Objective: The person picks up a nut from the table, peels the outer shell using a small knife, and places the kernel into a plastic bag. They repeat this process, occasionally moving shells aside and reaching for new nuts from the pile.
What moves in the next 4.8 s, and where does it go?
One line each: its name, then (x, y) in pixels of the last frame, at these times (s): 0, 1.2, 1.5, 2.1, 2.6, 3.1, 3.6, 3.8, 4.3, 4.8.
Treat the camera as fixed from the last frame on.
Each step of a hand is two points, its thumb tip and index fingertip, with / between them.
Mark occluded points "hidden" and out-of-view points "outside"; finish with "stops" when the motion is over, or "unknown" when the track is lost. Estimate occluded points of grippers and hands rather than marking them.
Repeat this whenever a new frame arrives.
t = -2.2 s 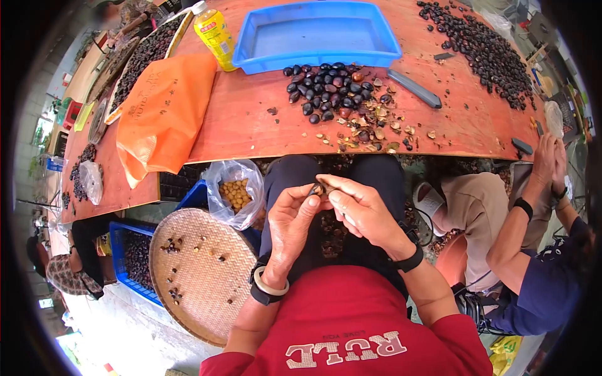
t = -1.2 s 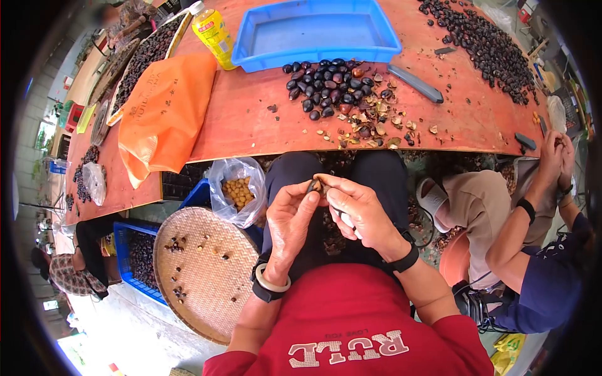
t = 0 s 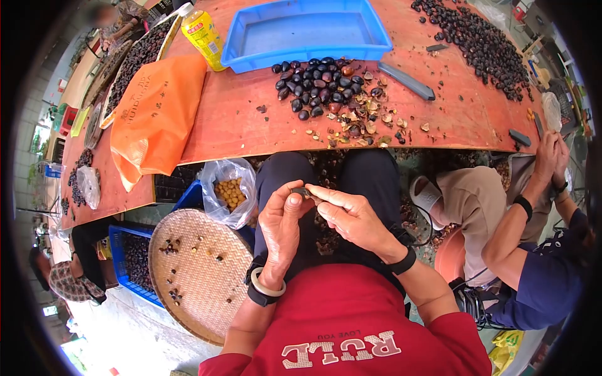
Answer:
small peeling knife with pale handle: (322, 204) (308, 211) (304, 209) (309, 208) (316, 208) (330, 214) (305, 204) (307, 205) (303, 200) hidden
dark-shelled nut with yellow kernel: (299, 193) (275, 188) (282, 189) (289, 188) (289, 187) (274, 185) (281, 186) (284, 187) (285, 183) (291, 182)
left hand: (296, 195)/(299, 184) (257, 187)/(277, 175) (267, 192)/(282, 178) (284, 194)/(290, 178) (288, 192)/(288, 176) (257, 186)/(272, 167) (270, 194)/(282, 173) (275, 196)/(286, 175) (284, 189)/(285, 171) (295, 190)/(294, 172)
right hand: (322, 206)/(310, 188) (308, 216)/(299, 179) (303, 215)/(295, 183) (311, 212)/(300, 185) (308, 195)/(294, 179) (335, 202)/(308, 180) (307, 212)/(296, 178) (308, 212)/(296, 183) (304, 201)/(294, 173) (310, 202)/(298, 170)

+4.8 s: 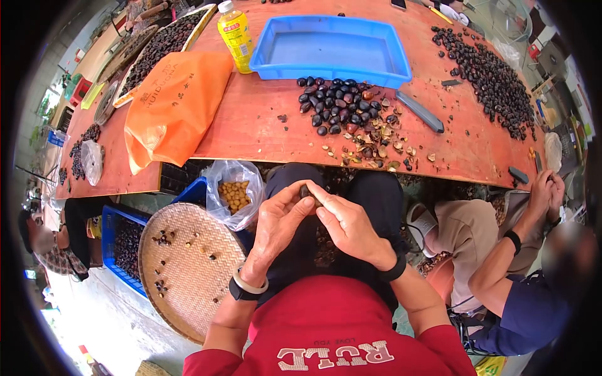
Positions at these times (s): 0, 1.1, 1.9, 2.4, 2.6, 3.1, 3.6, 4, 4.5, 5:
left hand: (309, 199)/(309, 182) (316, 204)/(328, 198) (312, 206)/(313, 190) (315, 203)/(313, 190) (317, 203)/(315, 189) (303, 189)/(303, 175) (294, 192)/(302, 176) (299, 199)/(306, 190) (308, 199)/(307, 185) (314, 202)/(315, 191)
right hand: (321, 213)/(314, 182) (329, 214)/(315, 191) (332, 216)/(320, 191) (330, 210)/(320, 189) (330, 210)/(317, 188) (327, 193)/(309, 178) (337, 204)/(323, 179) (324, 215)/(318, 184) (329, 210)/(324, 183) (329, 215)/(321, 193)

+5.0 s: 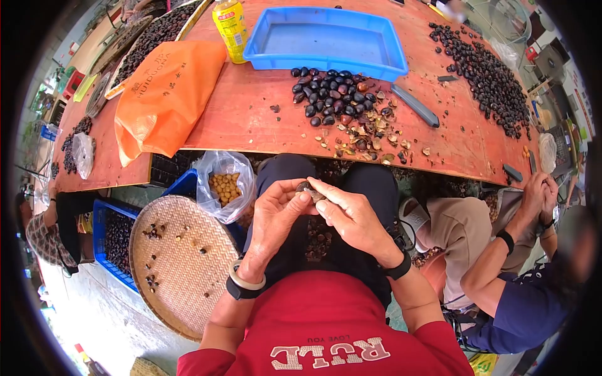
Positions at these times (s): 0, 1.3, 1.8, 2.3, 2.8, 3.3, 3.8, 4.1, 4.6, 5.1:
small peeling knife with pale handle: (322, 202) (337, 208) (324, 210) (320, 213) (323, 212) (329, 217) (320, 216) (322, 210) (328, 210) (330, 208)
dark-shelled nut with yellow kernel: (303, 188) (314, 186) (294, 192) (299, 201) (307, 193) (306, 192) (300, 187) (303, 185) (300, 189) (291, 186)
left hand: (306, 194)/(308, 183) (312, 200)/(319, 187) (294, 199)/(299, 185) (302, 208)/(302, 192) (308, 202)/(306, 190) (310, 194)/(308, 184) (300, 189)/(304, 180) (301, 190)/(302, 180) (299, 191)/(305, 181) (286, 189)/(290, 178)
right hand: (322, 207)/(313, 184) (333, 186)/(318, 173) (327, 207)/(316, 179) (323, 218)/(311, 189) (323, 207)/(311, 187) (320, 201)/(309, 184) (313, 198)/(303, 181) (317, 191)/(307, 175) (329, 189)/(312, 175) (330, 200)/(319, 176)

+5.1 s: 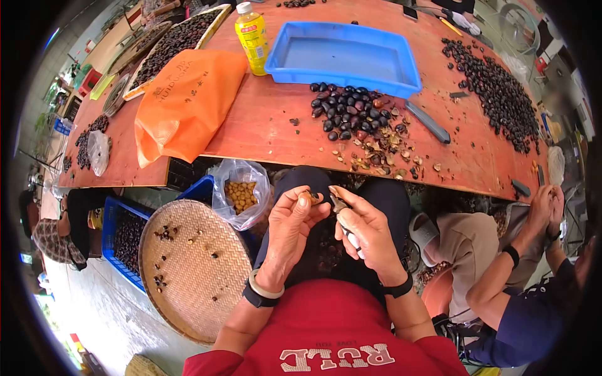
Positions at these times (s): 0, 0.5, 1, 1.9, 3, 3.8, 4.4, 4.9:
small peeling knife with pale handle: (344, 219) (336, 219) (332, 219) (342, 199) (328, 205) (343, 185) (346, 192) (351, 188)
left hand: (304, 200)/(308, 189) (316, 208)/(314, 197) (314, 208)/(310, 198) (306, 191)/(303, 174) (315, 200)/(307, 186) (252, 186)/(250, 176) (309, 120)/(312, 106) (316, 121)/(319, 105)
right hand: (345, 211)/(335, 189) (336, 220)/(329, 197) (334, 212)/(322, 195) (346, 191)/(332, 177) (327, 207)/(318, 186) (350, 188)/(341, 173) (344, 195)/(338, 181) (350, 190)/(342, 173)

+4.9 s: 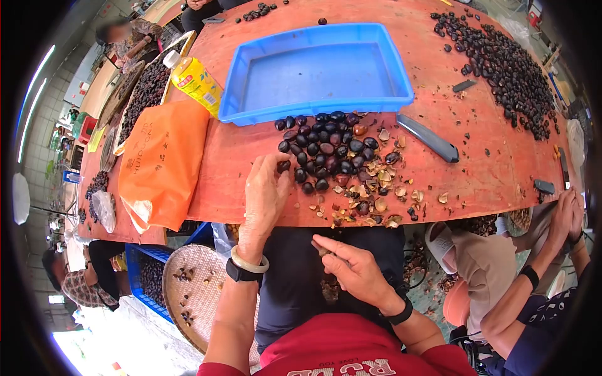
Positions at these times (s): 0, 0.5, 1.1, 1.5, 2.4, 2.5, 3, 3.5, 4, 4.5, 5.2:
small peeling knife with pale handle: (328, 257) (316, 247) (312, 276) (314, 276) (292, 261) (288, 259) (324, 279) (299, 292) (299, 278) (337, 258) (296, 288)
dark-shelled nut with yellow kernel: (283, 165) (278, 223) (290, 256) (293, 257) (276, 249) (273, 243) (276, 257) (278, 268) (282, 264) (295, 254) (281, 273)
left hand: (285, 173)/(284, 153) (280, 232)/(275, 214) (293, 267)/(285, 247) (298, 266)/(288, 251) (274, 255)/(278, 240) (271, 248)/(275, 235) (262, 264)/(274, 239) (268, 278)/(280, 261) (282, 272)/(287, 258) (293, 261)/(299, 248) (270, 282)/(286, 261)
right hand: (326, 261)/(318, 238) (319, 249)/(310, 222) (313, 283)/(303, 253) (313, 285)/(305, 256) (294, 268)/(287, 244) (288, 263)/(283, 240) (319, 271)/(319, 239) (294, 298)/(294, 265) (299, 283)/(292, 255) (332, 234)/(326, 213) (295, 297)/(289, 261)

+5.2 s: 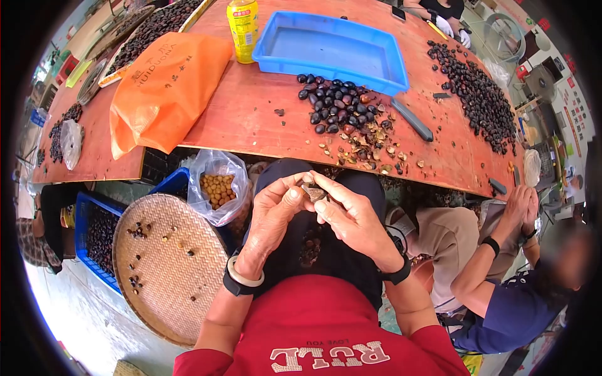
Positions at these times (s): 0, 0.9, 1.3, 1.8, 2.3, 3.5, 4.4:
small peeling knife with pale handle: (321, 199) (318, 201) (319, 203) (332, 204) (318, 206) (309, 204) (326, 213)
dark-shelled nut with yellow kernel: (305, 186) (305, 182) (303, 183) (298, 180) (296, 193) (293, 180) (302, 185)
left hand: (296, 190)/(309, 176) (302, 186)/(306, 173) (301, 189)/(303, 177) (288, 183)/(291, 168) (295, 196)/(298, 181) (292, 183)/(293, 172) (303, 189)/(297, 175)
right hand: (321, 207)/(316, 173) (318, 195)/(306, 175) (320, 189)/(308, 173) (332, 191)/(323, 170) (320, 214)/(311, 186) (309, 189)/(300, 169) (331, 199)/(314, 179)

